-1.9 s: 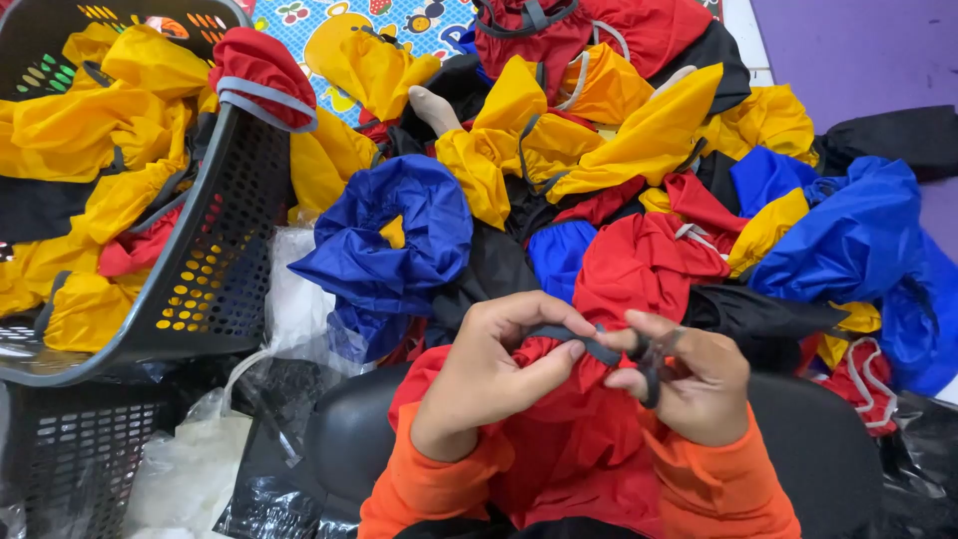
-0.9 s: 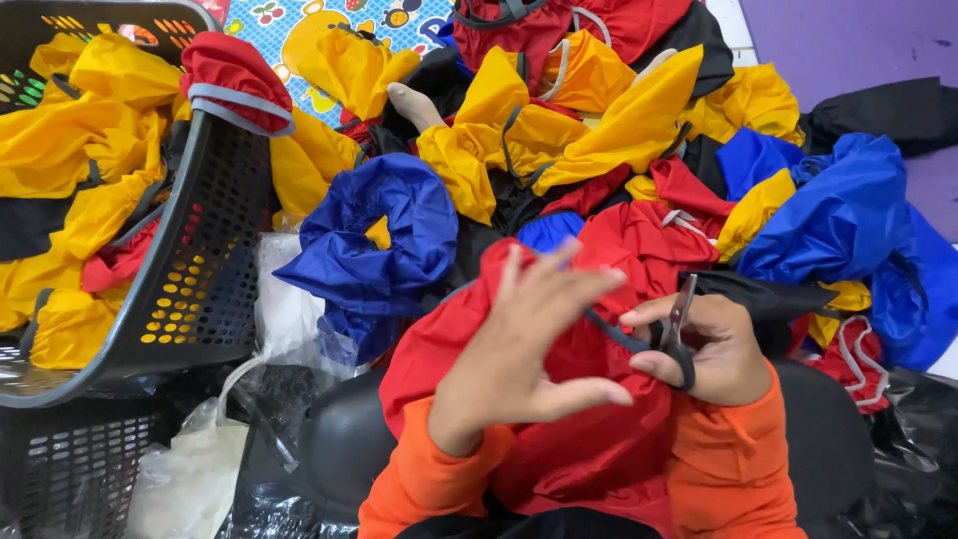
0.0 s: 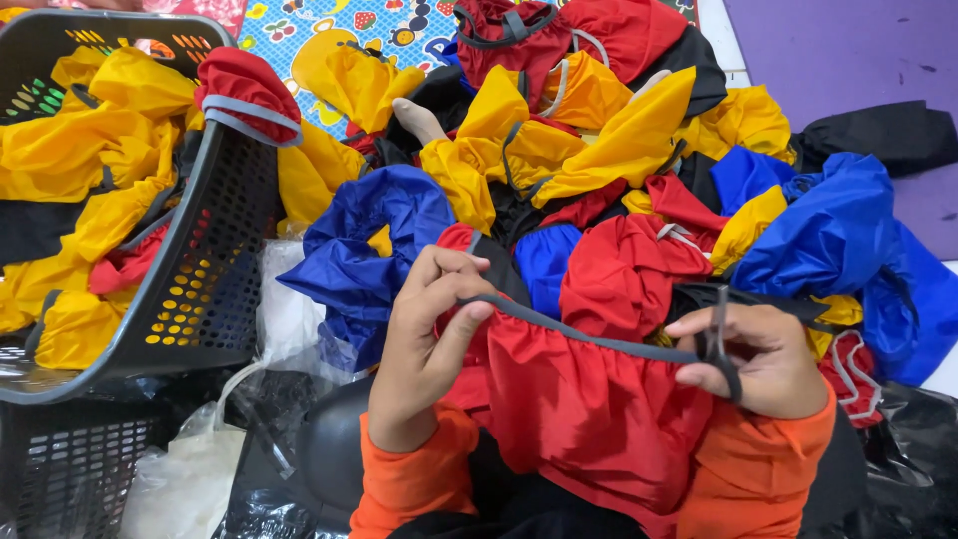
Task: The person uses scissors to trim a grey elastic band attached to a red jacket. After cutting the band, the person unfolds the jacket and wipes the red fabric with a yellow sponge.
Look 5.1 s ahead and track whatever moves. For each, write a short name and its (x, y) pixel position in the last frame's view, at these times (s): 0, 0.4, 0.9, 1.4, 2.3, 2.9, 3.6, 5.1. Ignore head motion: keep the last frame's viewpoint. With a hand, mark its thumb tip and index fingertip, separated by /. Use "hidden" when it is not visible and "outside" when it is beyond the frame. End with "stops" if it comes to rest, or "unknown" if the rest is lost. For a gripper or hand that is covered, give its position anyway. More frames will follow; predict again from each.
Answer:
black-handled scissors: (718, 337) (723, 336) (739, 316) (727, 328) (690, 352) (686, 380) (657, 379) (648, 372)
left hand: (489, 309)/(498, 304) (574, 351)/(565, 282) (548, 351)/(529, 336) (564, 413)/(522, 349) (562, 344)/(569, 332) (562, 343)/(572, 334) (560, 335)/(571, 324) (567, 325)/(570, 312)
right hand: (684, 379)/(678, 331) (677, 364)/(682, 324) (688, 342)/(705, 303) (679, 345)/(699, 305) (659, 361)/(675, 317) (674, 394)/(690, 344) (665, 404)/(670, 359) (673, 398)/(664, 351)

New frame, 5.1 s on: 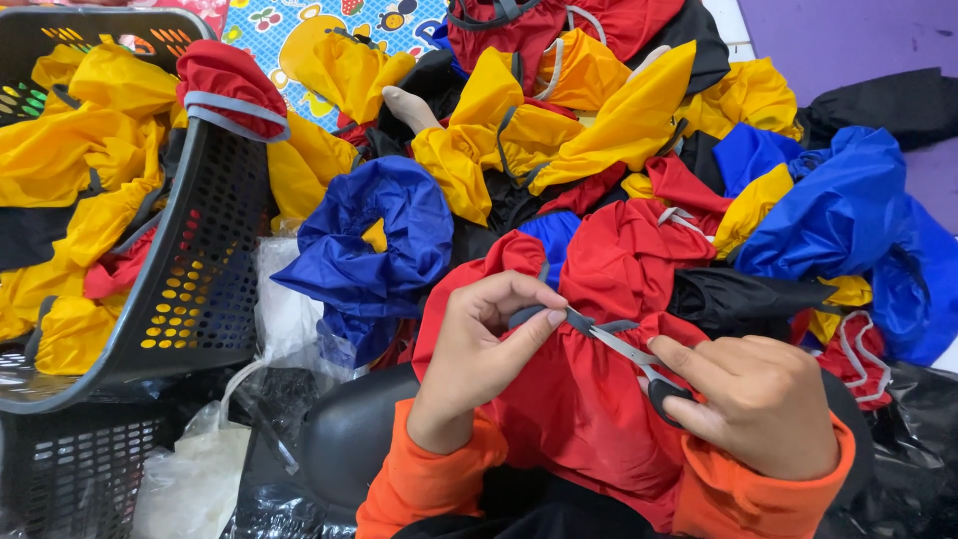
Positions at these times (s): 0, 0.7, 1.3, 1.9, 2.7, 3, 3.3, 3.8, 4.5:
red fabric cover with grey elastic trim: (576, 404) (586, 412) (577, 414) (544, 371) (558, 374) (555, 375) (538, 368) (548, 382) (551, 383)
black-handled scissors: (644, 364) (713, 317) (733, 353) (669, 370) (746, 324) (724, 331) (711, 316) (650, 364) (637, 371)
left hand: (557, 322)/(559, 307) (559, 337)/(568, 328) (504, 333)/(514, 318) (489, 288)/(485, 243) (513, 353)/(514, 348) (515, 336)/(527, 332) (593, 383)/(589, 368) (557, 352)/(573, 335) (557, 357)/(576, 334)
right hand: (671, 389)/(660, 342) (665, 350)/(675, 283) (701, 388)/(687, 330) (628, 394)/(622, 353) (687, 355)/(706, 310) (669, 359)/(683, 318) (653, 348)/(670, 299) (626, 408)/(641, 343) (633, 408)/(637, 351)

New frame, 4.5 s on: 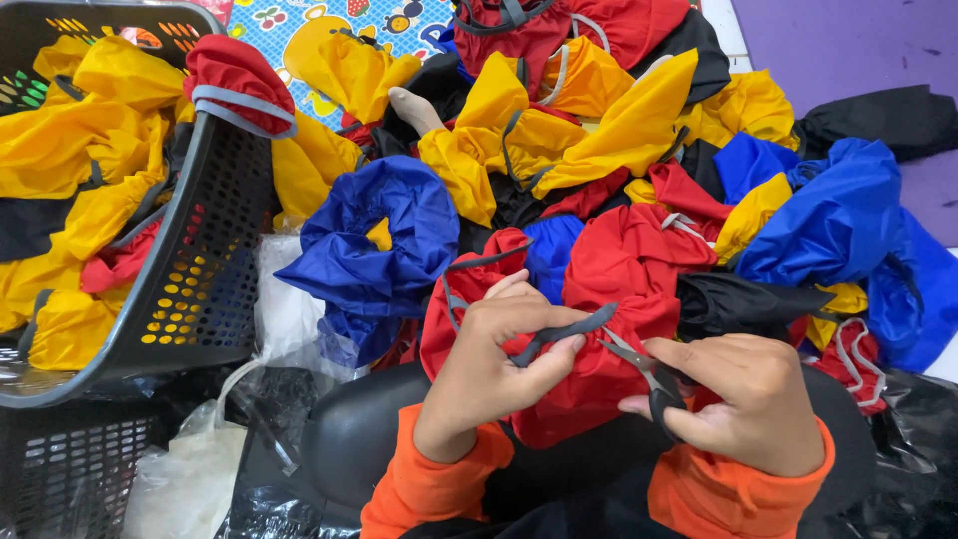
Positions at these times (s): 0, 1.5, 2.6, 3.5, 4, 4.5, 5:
black-handled scissors: (647, 368) (639, 356) (645, 359) (655, 366) (656, 368) (670, 362) (726, 313)
left hand: (572, 351)/(591, 329) (578, 338)/(591, 318) (580, 342)/(594, 326) (583, 348)/(594, 328) (579, 352)/(593, 332) (577, 345)/(585, 328) (572, 363)/(600, 354)
right hand: (642, 404)/(648, 348) (656, 380)/(649, 337) (664, 384)/(656, 343) (641, 391)/(665, 344) (640, 396)/(664, 350) (648, 391)/(670, 347) (661, 340)/(698, 279)

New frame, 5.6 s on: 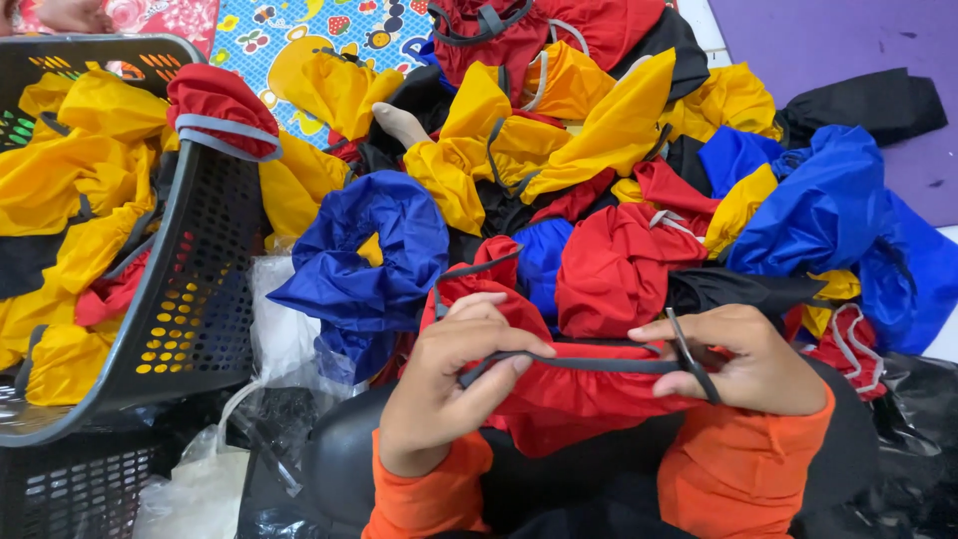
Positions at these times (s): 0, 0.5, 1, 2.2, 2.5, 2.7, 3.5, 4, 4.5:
red fabric cover with grey elastic trim: (569, 392) (577, 384) (584, 379) (586, 371) (584, 380) (581, 392) (581, 364) (556, 337) (570, 328)
black-handled scissors: (686, 353) (693, 415) (728, 327) (753, 330) (672, 364) (677, 358) (764, 305) (743, 312) (820, 385)
left hand: (519, 367)/(545, 360) (589, 410)/(606, 317) (528, 354)/(517, 352) (502, 323)/(505, 319) (636, 424)/(618, 345) (594, 385)/(587, 367) (520, 311)/(513, 304) (658, 440)/(630, 374) (617, 405)/(639, 324)
right hand: (661, 398)/(642, 343) (635, 417)/(643, 388) (680, 360)/(678, 315) (691, 349)/(706, 307) (621, 380)/(631, 342) (630, 395)/(632, 348) (695, 333)/(715, 295) (678, 348)/(692, 306) (733, 415)/(752, 349)

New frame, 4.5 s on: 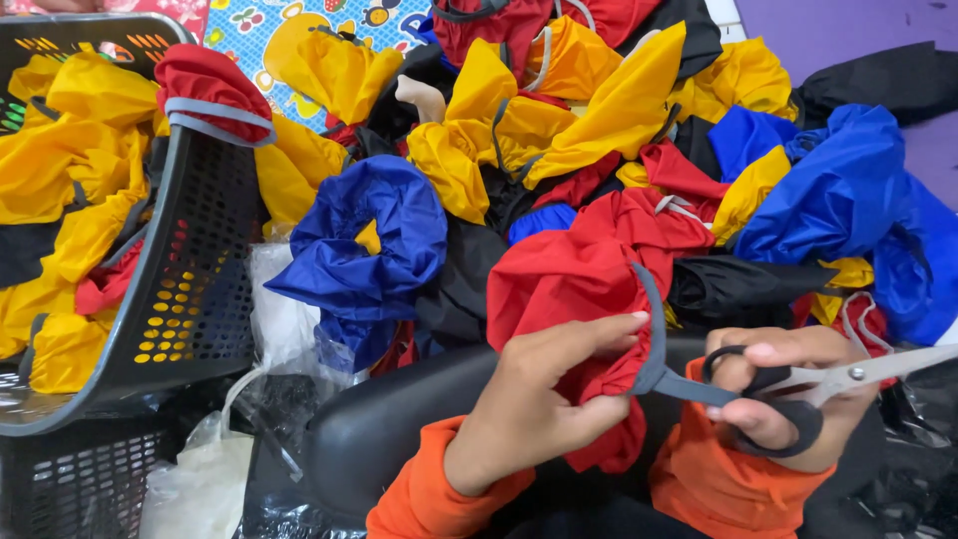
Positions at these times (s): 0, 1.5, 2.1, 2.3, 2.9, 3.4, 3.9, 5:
red fabric cover with grey elastic trim: (569, 322) (528, 343) (525, 343) (526, 344) (523, 344) (524, 345) stops
black-handled scissors: (826, 382) (656, 399) (642, 386) (642, 384) (638, 381) (639, 380) (647, 393) (653, 392)
left hand: (616, 401)/(639, 318) (551, 330)/(571, 327) (555, 336)/(569, 339) (559, 343)/(579, 336) (558, 343)/(575, 336) (559, 345)/(570, 338) (571, 363)/(584, 363) (583, 370)/(596, 366)
right hand: (736, 411)/(757, 345) (715, 463)/(636, 437) (701, 440)/(632, 426) (700, 441)/(634, 425) (683, 434)/(637, 420) (689, 429)/(645, 415) (703, 450)/(642, 421) (720, 442)/(646, 425)

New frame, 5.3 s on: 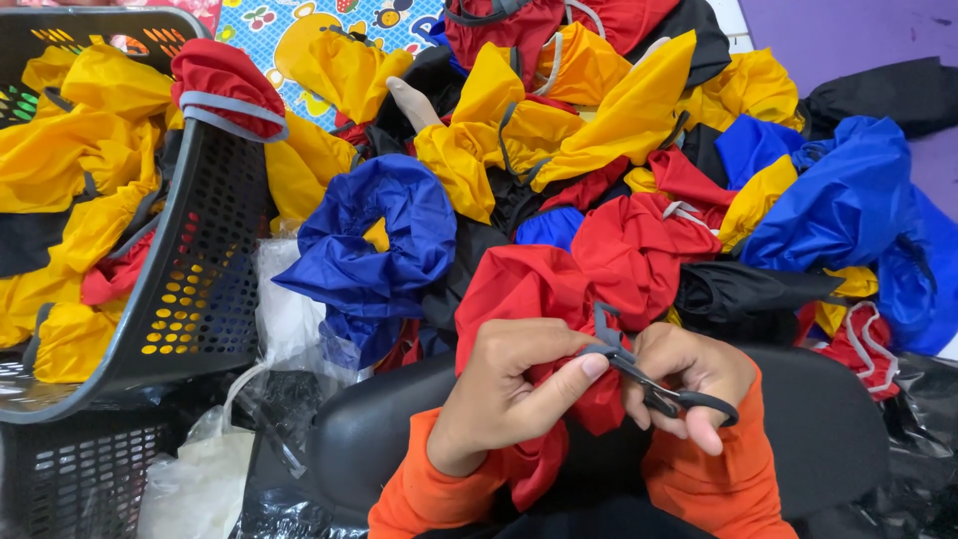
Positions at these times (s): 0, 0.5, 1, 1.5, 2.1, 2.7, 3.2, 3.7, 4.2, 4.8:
red fabric cover with grey elastic trim: (542, 344) (540, 344) (541, 343) (547, 350) (561, 349) (576, 349) (575, 358) (568, 354) (559, 361) (579, 360)
black-handled scissors: (659, 391) (654, 388) (676, 382) (694, 321) (689, 368) (747, 350) (796, 281) (784, 281) (725, 326) (706, 268)
left hand: (592, 367)/(607, 363) (589, 360)/(600, 360) (586, 357)/(604, 354) (575, 353)/(595, 362) (583, 378)/(581, 344) (514, 297)/(528, 288) (496, 281)/(514, 289) (486, 275)/(501, 281) (664, 400)/(666, 287) (560, 313)/(571, 302)
right hand: (721, 446)/(654, 427) (697, 440)/(653, 421) (727, 441)/(672, 415) (646, 372)/(654, 286) (643, 408)/(655, 320) (686, 354)/(722, 318) (732, 301)/(764, 263) (716, 307)/(747, 266) (657, 355)/(679, 295) (641, 265)/(682, 209)

